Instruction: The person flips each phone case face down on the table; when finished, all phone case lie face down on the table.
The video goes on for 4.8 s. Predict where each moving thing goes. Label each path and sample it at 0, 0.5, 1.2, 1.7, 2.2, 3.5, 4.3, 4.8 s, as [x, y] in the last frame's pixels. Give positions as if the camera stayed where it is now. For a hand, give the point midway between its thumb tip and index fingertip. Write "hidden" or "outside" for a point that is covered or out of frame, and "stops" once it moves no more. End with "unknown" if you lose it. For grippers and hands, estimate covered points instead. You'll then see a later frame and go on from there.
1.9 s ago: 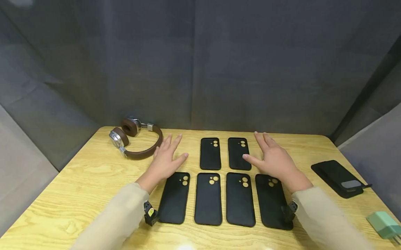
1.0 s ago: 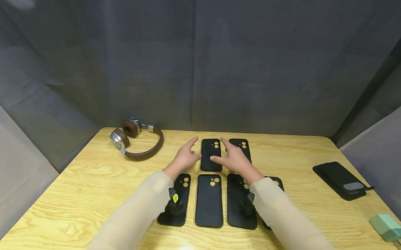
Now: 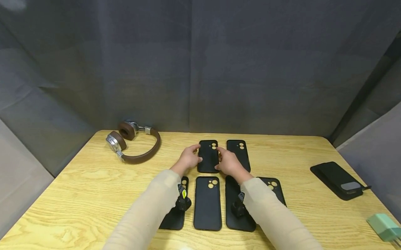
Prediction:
black phone case: [209, 156] [207, 157] [205, 156] [201, 154] [203, 151] [205, 154] [206, 153] [206, 150]
left hand: [207, 151] [206, 153] [203, 151] [201, 146] [207, 145] [213, 145] [214, 146] [205, 144]
right hand: [221, 157] [221, 159] [219, 159] [213, 159] [212, 160] [212, 156] [211, 154] [211, 150]

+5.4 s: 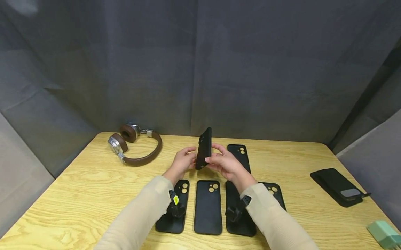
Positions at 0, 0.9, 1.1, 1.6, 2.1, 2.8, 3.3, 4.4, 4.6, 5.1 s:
black phone case: [204, 149] [202, 149] [199, 150] [196, 157] stops
left hand: [203, 151] [198, 149] [196, 149] [193, 157] [192, 159] [193, 159] [199, 153] [234, 161] stops
right hand: [214, 151] [215, 155] [213, 157] [209, 163] [208, 165] [208, 165] [220, 158] [252, 160] [253, 162] [253, 165]

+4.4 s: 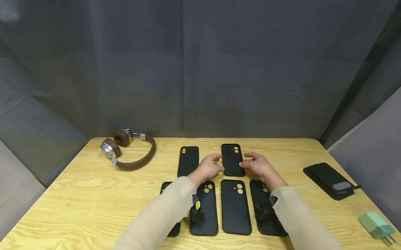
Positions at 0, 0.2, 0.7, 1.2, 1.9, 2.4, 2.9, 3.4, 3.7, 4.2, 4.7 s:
black phone case: [233, 160] [233, 160] [233, 160] [232, 160] [219, 157] [215, 158] [217, 158] stops
left hand: [228, 161] [231, 162] [231, 163] [228, 160] [217, 152] [216, 149] [220, 152] [223, 151] stops
right hand: [246, 159] [247, 160] [247, 164] [246, 164] [233, 162] [226, 165] [224, 167] [225, 162] [226, 160] [224, 159] [224, 158]

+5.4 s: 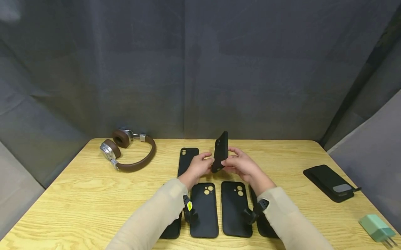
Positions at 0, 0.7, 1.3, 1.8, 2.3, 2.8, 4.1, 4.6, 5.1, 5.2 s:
black phone case: [220, 152] [220, 151] [220, 157] [219, 161] stops
black phone case: [174, 226] [174, 226] [174, 226] [174, 226] [174, 226] [174, 226] [174, 226] [174, 226] [166, 211] [166, 212]
left hand: [219, 155] [217, 154] [218, 159] [217, 163] [217, 164] [218, 165] [183, 177] [165, 193] [166, 203] [166, 203]
right hand: [230, 154] [235, 157] [234, 164] [234, 169] [234, 170] [234, 170] [209, 186] [192, 204] [187, 209] [187, 210]

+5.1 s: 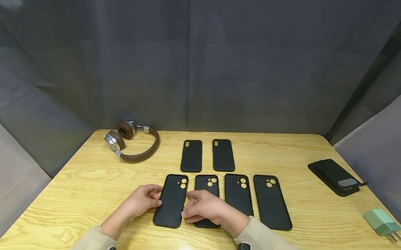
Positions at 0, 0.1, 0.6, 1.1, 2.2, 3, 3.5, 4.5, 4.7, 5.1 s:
black phone case: [171, 201] [171, 201] [171, 200] [170, 199] [173, 195] [179, 196] [179, 197] [176, 190] [174, 189] [172, 192]
left hand: [169, 195] [169, 195] [168, 193] [166, 191] [178, 183] [187, 184] [188, 183] [176, 182] [172, 182] [169, 185]
right hand: [191, 201] [190, 202] [189, 202] [187, 202] [180, 203] [181, 193] [183, 193] [186, 191] stops

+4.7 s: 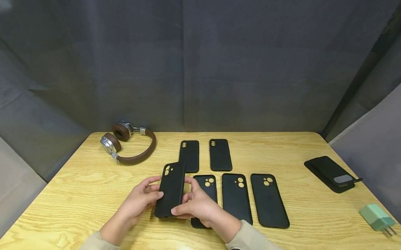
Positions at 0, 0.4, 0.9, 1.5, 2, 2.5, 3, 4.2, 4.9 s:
black phone case: [170, 190] [168, 194] [167, 199] [165, 199] [165, 198] stops
left hand: [169, 183] [166, 186] [166, 193] [165, 194] [165, 192] [168, 186] [190, 190] [200, 197] [200, 194]
right hand: [184, 191] [184, 193] [182, 198] [181, 202] [181, 200] [192, 191] [215, 192] [219, 201] [219, 197]

